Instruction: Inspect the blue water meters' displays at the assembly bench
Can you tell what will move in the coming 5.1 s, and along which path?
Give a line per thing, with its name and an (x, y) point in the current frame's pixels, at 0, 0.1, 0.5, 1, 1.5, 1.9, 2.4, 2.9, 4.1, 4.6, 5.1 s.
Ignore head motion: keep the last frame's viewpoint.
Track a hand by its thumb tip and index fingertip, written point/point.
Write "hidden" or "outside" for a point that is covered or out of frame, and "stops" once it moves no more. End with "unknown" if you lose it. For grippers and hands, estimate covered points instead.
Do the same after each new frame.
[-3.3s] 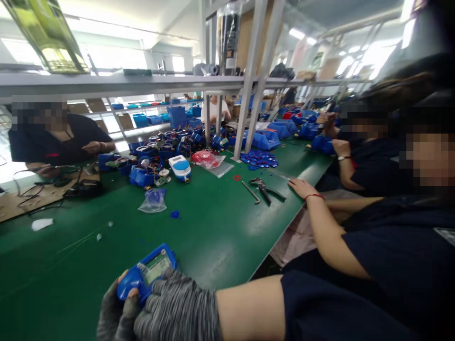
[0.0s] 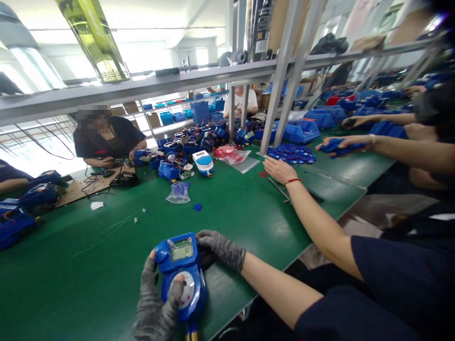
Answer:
blue water meter: (181, 275) (183, 272) (185, 266) (175, 257) (177, 255) (176, 257) (175, 255) (174, 253) (173, 241) (167, 241) (167, 260)
left hand: (180, 269)/(156, 251) (192, 282)/(161, 255) (192, 284)/(174, 252) (168, 281)/(171, 248) (170, 278)/(171, 246) (166, 278)/(169, 247) unknown
right hand: (198, 239)/(195, 238) (198, 236)/(194, 238) (201, 244)/(198, 246) (212, 201)/(207, 201) (206, 200)/(202, 204) (206, 204)/(204, 208) (208, 207)/(207, 209) (209, 208)/(210, 207) unknown

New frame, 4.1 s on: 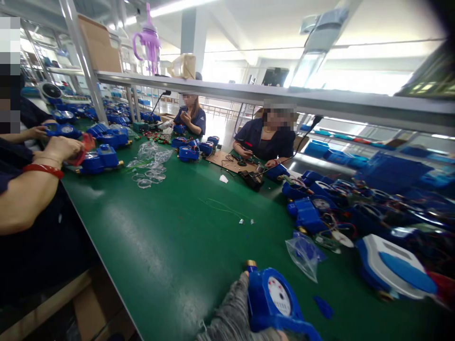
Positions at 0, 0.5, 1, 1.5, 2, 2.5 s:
blue water meter: (277, 308) (281, 306) (263, 322) (253, 315) (256, 318) (257, 324)
left hand: outside/(245, 276) (303, 325)/(287, 285) (254, 318)/(245, 277) (244, 292)/(241, 273) (249, 294)/(245, 276) (252, 299)/(249, 278)

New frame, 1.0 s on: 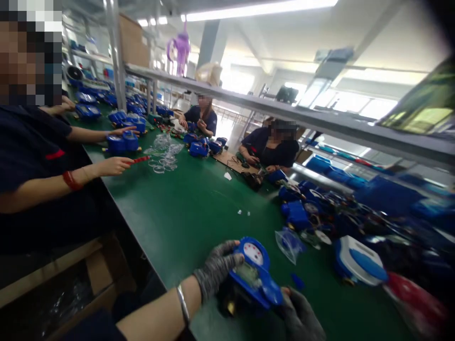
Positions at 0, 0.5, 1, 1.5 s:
left hand: (247, 258)/(241, 243) (241, 249)/(238, 241) (243, 251)/(241, 243) (246, 254)/(244, 245)
right hand: (282, 291)/(283, 290) (262, 303)/(261, 300) (252, 318)/(252, 311) (247, 331)/(246, 312)

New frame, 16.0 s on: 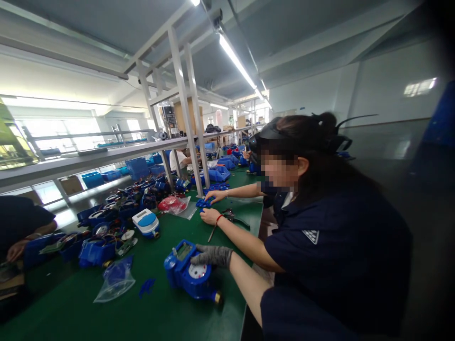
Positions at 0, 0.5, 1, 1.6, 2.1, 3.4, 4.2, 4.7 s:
blue water meter: (191, 271) (163, 335) outside outside outside outside outside outside

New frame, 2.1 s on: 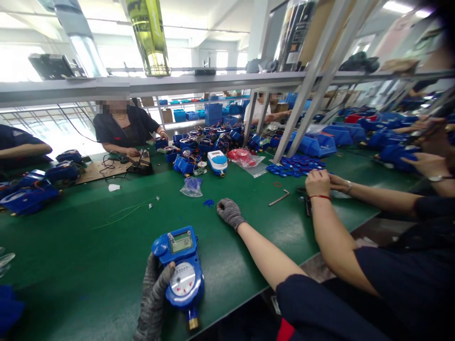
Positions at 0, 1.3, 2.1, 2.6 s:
right hand: (219, 207)/(217, 208) (218, 207)/(217, 209) (203, 254)/(201, 254) (202, 274)/(198, 265)

